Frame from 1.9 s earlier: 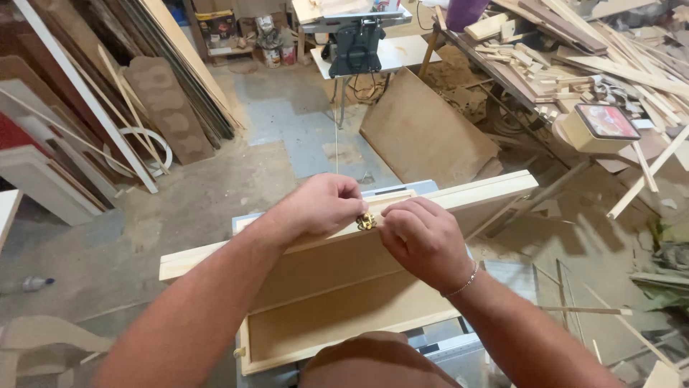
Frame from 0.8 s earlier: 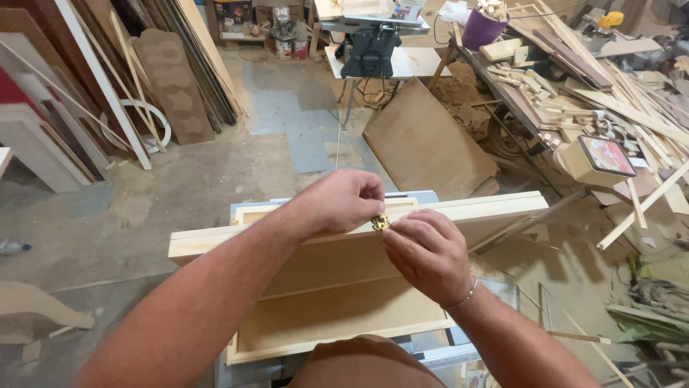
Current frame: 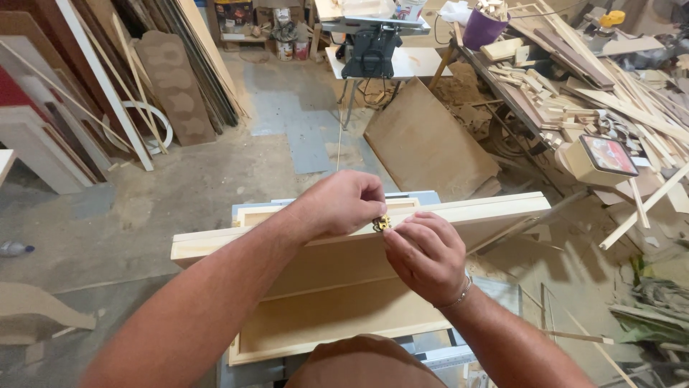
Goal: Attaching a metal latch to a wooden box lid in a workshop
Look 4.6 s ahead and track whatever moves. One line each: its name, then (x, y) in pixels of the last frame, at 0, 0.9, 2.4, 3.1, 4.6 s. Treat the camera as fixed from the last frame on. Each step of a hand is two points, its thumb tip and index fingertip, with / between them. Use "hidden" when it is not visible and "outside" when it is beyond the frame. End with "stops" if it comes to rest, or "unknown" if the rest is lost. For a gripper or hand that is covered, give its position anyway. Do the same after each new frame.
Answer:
shallow wooden box with hinged lid: (360, 245) (360, 246) (360, 247) (362, 250) (377, 250)
left hand: (379, 209)/(380, 214) (379, 213)/(381, 215) (381, 212)/(380, 217) (380, 210)/(384, 216) (378, 236)/(379, 231)
right hand: (383, 238)/(382, 235) (385, 234)/(385, 232) (386, 243)/(382, 238) (394, 234)/(398, 221) (400, 242)/(398, 238)

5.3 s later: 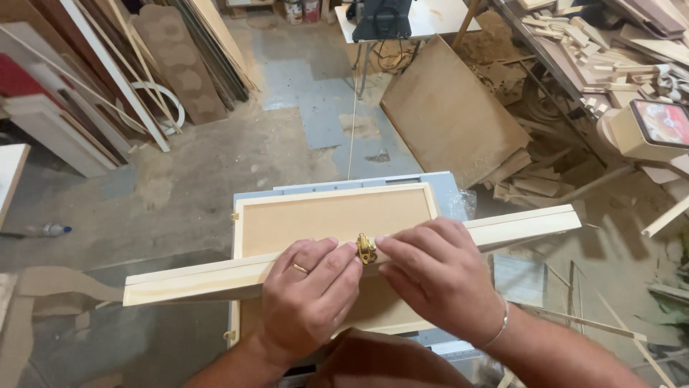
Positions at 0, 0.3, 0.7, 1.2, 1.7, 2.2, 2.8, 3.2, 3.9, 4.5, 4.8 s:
shallow wooden box with hinged lid: (353, 261) (354, 253) (359, 249) (359, 245) stops
left hand: (361, 264)/(361, 262) (360, 257)/(360, 258) (363, 254)/(360, 259) (360, 251)/(361, 254) (362, 247)/(360, 254) (355, 244)/(356, 251) stops
right hand: (379, 263)/(380, 245) (371, 242)/(357, 225) (371, 239)/(363, 232) (371, 232)/(359, 226) (373, 230)/(367, 229) (373, 223)/(368, 229) (374, 226)/(361, 227) (373, 223)/(366, 226) stops

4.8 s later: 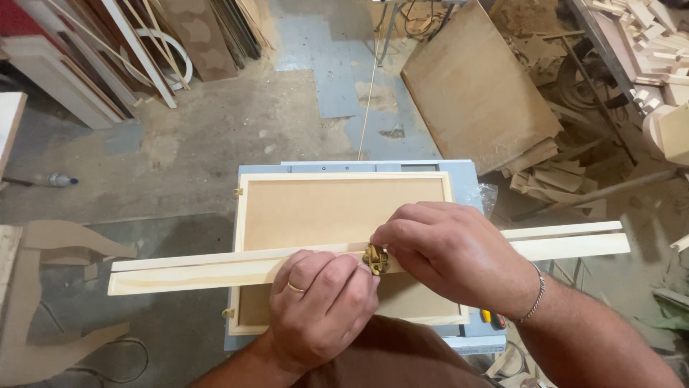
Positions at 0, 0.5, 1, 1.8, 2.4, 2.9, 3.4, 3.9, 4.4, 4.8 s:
shallow wooden box with hinged lid: (368, 261) (369, 260) (368, 261) (368, 262) (368, 261) (368, 260) (368, 261) (359, 277) (361, 291) (355, 298)
left hand: (371, 270)/(364, 273) (368, 269)/(365, 272) (368, 269)/(365, 274) (374, 271)/(366, 276) (372, 267)/(365, 275) (370, 265)/(364, 270) (367, 269)/(364, 272) (361, 279)/(364, 276) (360, 281)/(359, 279) (358, 291)/(362, 286)
right hand: (392, 240)/(382, 245) (384, 255)/(377, 247) (386, 260)/(378, 247) (385, 261)/(374, 244) (386, 262)/(365, 245) (384, 261)/(365, 243) (376, 263)/(365, 243) (367, 261)/(365, 247) (367, 262)/(387, 261) (364, 256)/(385, 257)

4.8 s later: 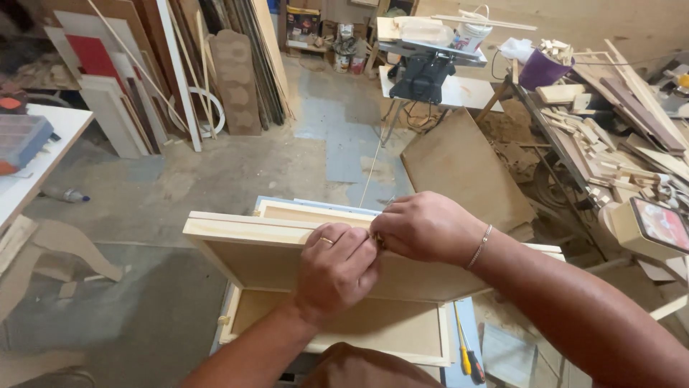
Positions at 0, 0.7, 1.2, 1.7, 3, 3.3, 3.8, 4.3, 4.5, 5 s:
shallow wooden box with hinged lid: (366, 261) (364, 262) (370, 259) (376, 263) (372, 272) (370, 274) (378, 263) stops
shiny brass latch clasp: (378, 239) (375, 234) (377, 230) (378, 228) (378, 192) (378, 185) (380, 223) (383, 232) stops
small dark metal catch plate: hidden hidden (383, 237) (387, 241) (392, 262) (392, 265) (391, 245) stops
left hand: (372, 246)/(375, 244) (383, 242)/(373, 238) (377, 240)/(374, 241) (381, 243)/(376, 245) (388, 264)/(381, 268) (387, 268)/(381, 269) (386, 247)/(379, 254) (386, 247)/(379, 254) (386, 248)/(379, 247) (385, 244)/(376, 244)
right hand: (375, 234)/(390, 238) (380, 241)/(386, 236) (385, 227)/(382, 224) (381, 225)/(375, 223) (377, 180)/(374, 189) (376, 173)/(373, 184) (383, 213)/(380, 224) (382, 220)/(379, 228) stops

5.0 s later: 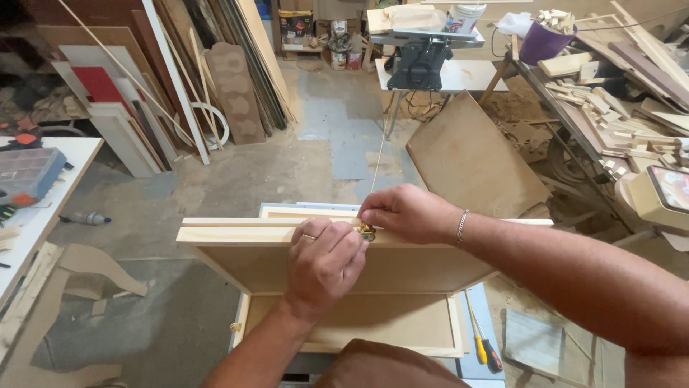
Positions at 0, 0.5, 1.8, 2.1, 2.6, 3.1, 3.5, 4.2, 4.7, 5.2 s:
shallow wooden box with hinged lid: (361, 258) (360, 257) (361, 253) (362, 254) (367, 253) (365, 252) (364, 250) (362, 249) (356, 236) (349, 237)
small dark metal catch plate: (369, 236) (368, 235) hidden hidden hidden hidden hidden hidden hidden (369, 221)
left hand: (366, 240)/(358, 241) (363, 240)/(358, 241) (358, 230)/(354, 232) (364, 234)/(355, 237) (363, 234)/(353, 231) (359, 233)/(363, 220) (361, 226)/(367, 223) (359, 231)/(363, 232) (357, 226)/(366, 228) (359, 227)/(361, 227)
right hand: (368, 216)/(366, 223) (362, 215)/(363, 223) (369, 240)/(350, 226) (369, 243)/(349, 223) (372, 235)/(362, 224) (366, 237)/(372, 229) (376, 230)/(371, 216) (376, 240)/(371, 226) (373, 234)/(368, 222) (369, 233)/(376, 230)

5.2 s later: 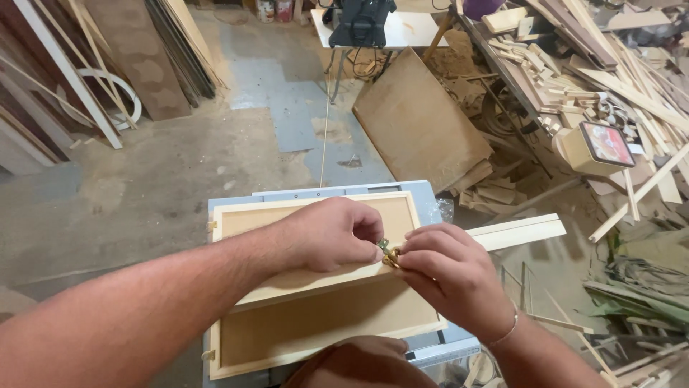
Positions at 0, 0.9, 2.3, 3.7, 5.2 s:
shallow wooden box with hinged lid: (366, 271) (369, 274) (381, 273) (392, 267) (374, 265)
shiny brass latch clasp: (391, 257) (388, 263) (390, 281) (396, 282) (393, 269)
small dark metal catch plate: (383, 245) (390, 253) (383, 261) (387, 254) (372, 242)
left hand: (373, 255)/(373, 251) (379, 249)/(405, 257) (366, 254)/(372, 263) (384, 261)/(384, 258) (360, 238)/(356, 252)
right hand: (394, 268)/(402, 262) (386, 275)/(392, 273) (399, 296)/(401, 290) (412, 292)/(411, 288) (405, 276)/(407, 276)

